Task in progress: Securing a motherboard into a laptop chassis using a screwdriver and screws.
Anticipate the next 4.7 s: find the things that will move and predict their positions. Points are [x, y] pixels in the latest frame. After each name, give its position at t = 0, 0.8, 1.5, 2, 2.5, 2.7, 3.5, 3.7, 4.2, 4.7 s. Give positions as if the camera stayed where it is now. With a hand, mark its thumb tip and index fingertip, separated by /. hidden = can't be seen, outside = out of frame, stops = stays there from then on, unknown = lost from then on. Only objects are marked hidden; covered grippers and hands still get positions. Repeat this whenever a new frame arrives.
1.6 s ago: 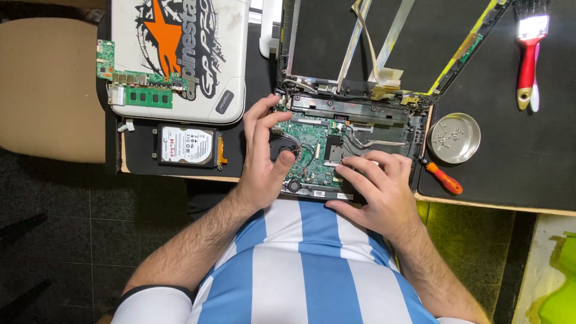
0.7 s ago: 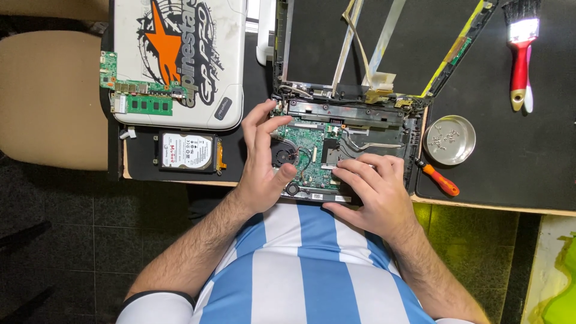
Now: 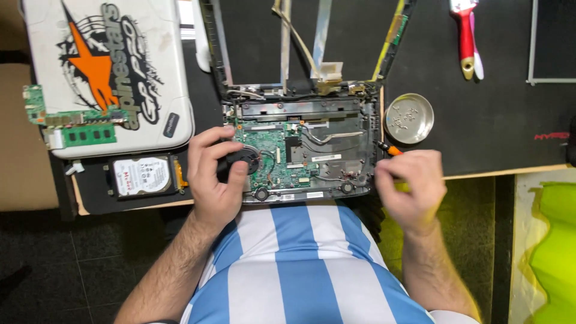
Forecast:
red and orange screwdriver: [395, 154] [440, 140] [445, 125] [445, 125] [445, 125] [445, 125] [487, 129] [490, 120] [472, 118] [465, 115]
left hand: [243, 161]/[240, 146] [233, 151]/[237, 152] [251, 161]/[246, 161] [222, 164]/[218, 162] [235, 172]/[236, 173] [254, 188]/[241, 177] [268, 211]/[249, 184] [267, 181]/[251, 167] [266, 173]/[253, 159] [266, 173]/[254, 161]
right hand: [378, 163]/[377, 166] [445, 144]/[445, 147] [416, 155]/[403, 165] [382, 164]/[371, 159] [425, 157]/[435, 148] [442, 134]/[457, 127] [490, 130]/[498, 120] [503, 113]/[493, 112] [453, 107]/[460, 111] [443, 107]/[456, 109]

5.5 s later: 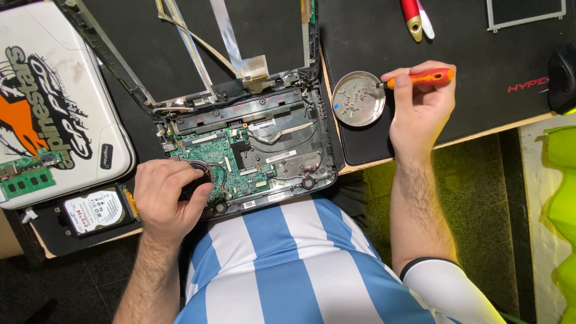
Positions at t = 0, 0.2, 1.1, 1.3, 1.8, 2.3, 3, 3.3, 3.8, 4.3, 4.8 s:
red and orange screwdriver: [419, 79] [421, 79] [422, 72] [429, 71] [428, 69] [433, 72] [265, 170] stops
left hand: [211, 183]/[201, 174] [210, 182]/[200, 174] [307, 160]/[298, 148] [350, 117]/[350, 93] [357, 100]/[360, 95] [279, 104]/[278, 103] [244, 216]/[234, 207] [239, 216]/[238, 201] [241, 215]/[240, 200] stops
right hand: [404, 71]/[414, 72] [408, 71]/[419, 70] [413, 67]/[416, 54] [422, 69]/[433, 41] [419, 69]/[430, 41] [427, 69]/[434, 65] [276, 170]/[281, 142] [271, 174]/[277, 142] [271, 175]/[274, 144] stops

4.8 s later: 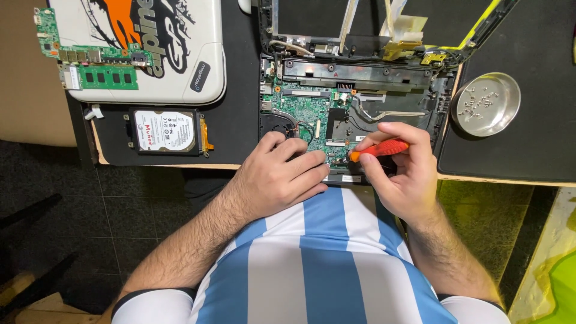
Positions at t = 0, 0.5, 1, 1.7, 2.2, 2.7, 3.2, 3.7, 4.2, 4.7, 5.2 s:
red and orange screwdriver: [378, 150] [379, 151] [376, 161] [358, 165] [342, 168] [351, 168] [352, 172] [348, 173] [347, 175] [390, 164] [401, 161]
left hand: [332, 186]/[327, 169] [332, 186]/[327, 169] [332, 185]/[331, 169] [331, 184]/[330, 168] [331, 180]/[324, 169] [328, 183]/[323, 165] [330, 183]/[326, 166] [331, 182]/[327, 168] [330, 181]/[325, 168] [330, 182]/[325, 163] [336, 180]/[339, 158]
right hand: [363, 154]/[383, 124] [366, 153]/[386, 125] [358, 161]/[377, 140] [346, 176]/[331, 168] [334, 168]/[336, 171] [346, 165]/[352, 168] [339, 167]/[355, 176] [335, 167]/[340, 177] [332, 169]/[342, 179] [372, 165]/[428, 165] [379, 163]/[437, 161]

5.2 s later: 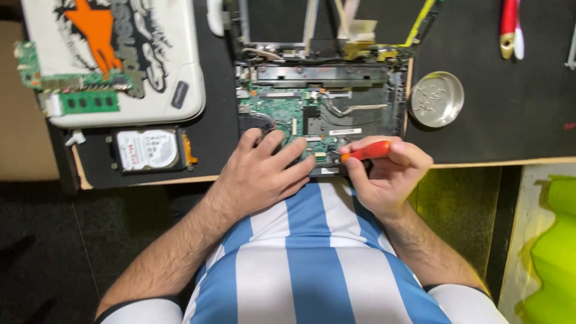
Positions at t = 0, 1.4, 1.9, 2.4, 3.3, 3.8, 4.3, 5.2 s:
red and orange screwdriver: [366, 151] [516, 96] [520, 93] [427, 117] [292, 137] [293, 136] [296, 137] [297, 138]
left hand: [313, 176]/[314, 157] [300, 159]/[298, 155] [286, 164]/[280, 163] [273, 170]/[243, 180] [274, 172]/[259, 164] [275, 173]/[262, 166] [278, 175]/[267, 165] [281, 178]/[269, 161]
right hand: [348, 156]/[396, 147] [494, 93]/[556, 96] [501, 91]/[563, 93] [415, 115]/[465, 101] [286, 144]/[309, 122] [287, 145]/[310, 122] [289, 146]/[312, 125] [290, 146]/[314, 126]

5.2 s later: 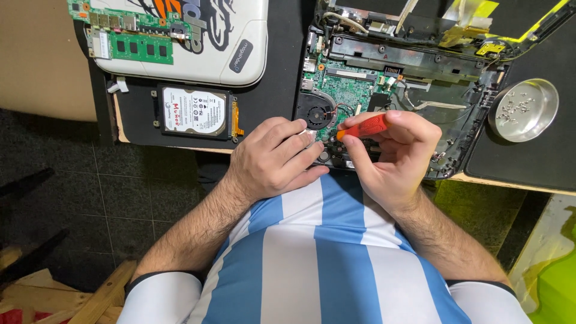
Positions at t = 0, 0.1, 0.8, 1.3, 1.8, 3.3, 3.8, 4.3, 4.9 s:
red and orange screwdriver: [363, 129] [363, 129] [355, 136] [354, 138] [336, 159] [330, 160] [329, 157] [334, 159] [330, 156]
left hand: [330, 167]/[319, 146] [329, 163]/[318, 146] [326, 161]/[319, 147] [325, 160]/[319, 147] [319, 159]/[313, 151] [320, 164]/[301, 154] stops
right hand: [349, 135]/[391, 119] [350, 136]/[394, 121] [342, 142]/[386, 124] [343, 143]/[378, 130] [323, 155]/[338, 161] [327, 157]/[341, 162] [323, 154]/[330, 160] [330, 158]/[344, 163] [325, 154]/[332, 157]

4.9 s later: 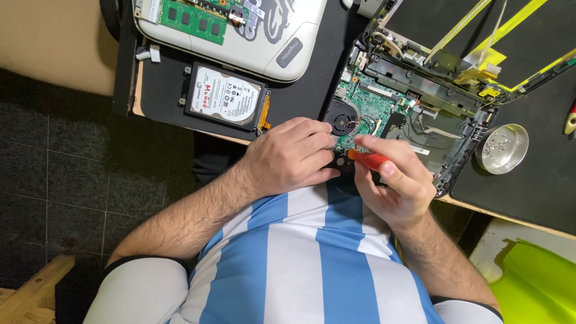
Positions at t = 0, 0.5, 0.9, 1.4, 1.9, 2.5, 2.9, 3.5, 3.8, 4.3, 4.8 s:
red and orange screwdriver: [366, 159] [364, 162] [364, 160] [365, 161] [363, 168] [442, 194] [502, 198] [541, 147] [534, 156] stops
left hand: [341, 168]/[326, 157] [344, 168]/[326, 155] [343, 168]/[326, 157] [342, 167]/[326, 156] [345, 170]/[333, 155] [361, 161]/[352, 155] [383, 143]/[357, 139] [381, 130]/[374, 134] [386, 133]/[359, 143] [367, 143]/[369, 149] [352, 146]/[348, 149]
right hand: [352, 159]/[375, 160] [350, 160]/[370, 163] [348, 157]/[369, 156] [351, 159]/[371, 161] [344, 164]/[363, 170] [425, 196]/[479, 197] [491, 192]/[540, 199] [546, 156]/[544, 160] outside/[545, 185] [481, 192]/[493, 190] [453, 187]/[453, 198]

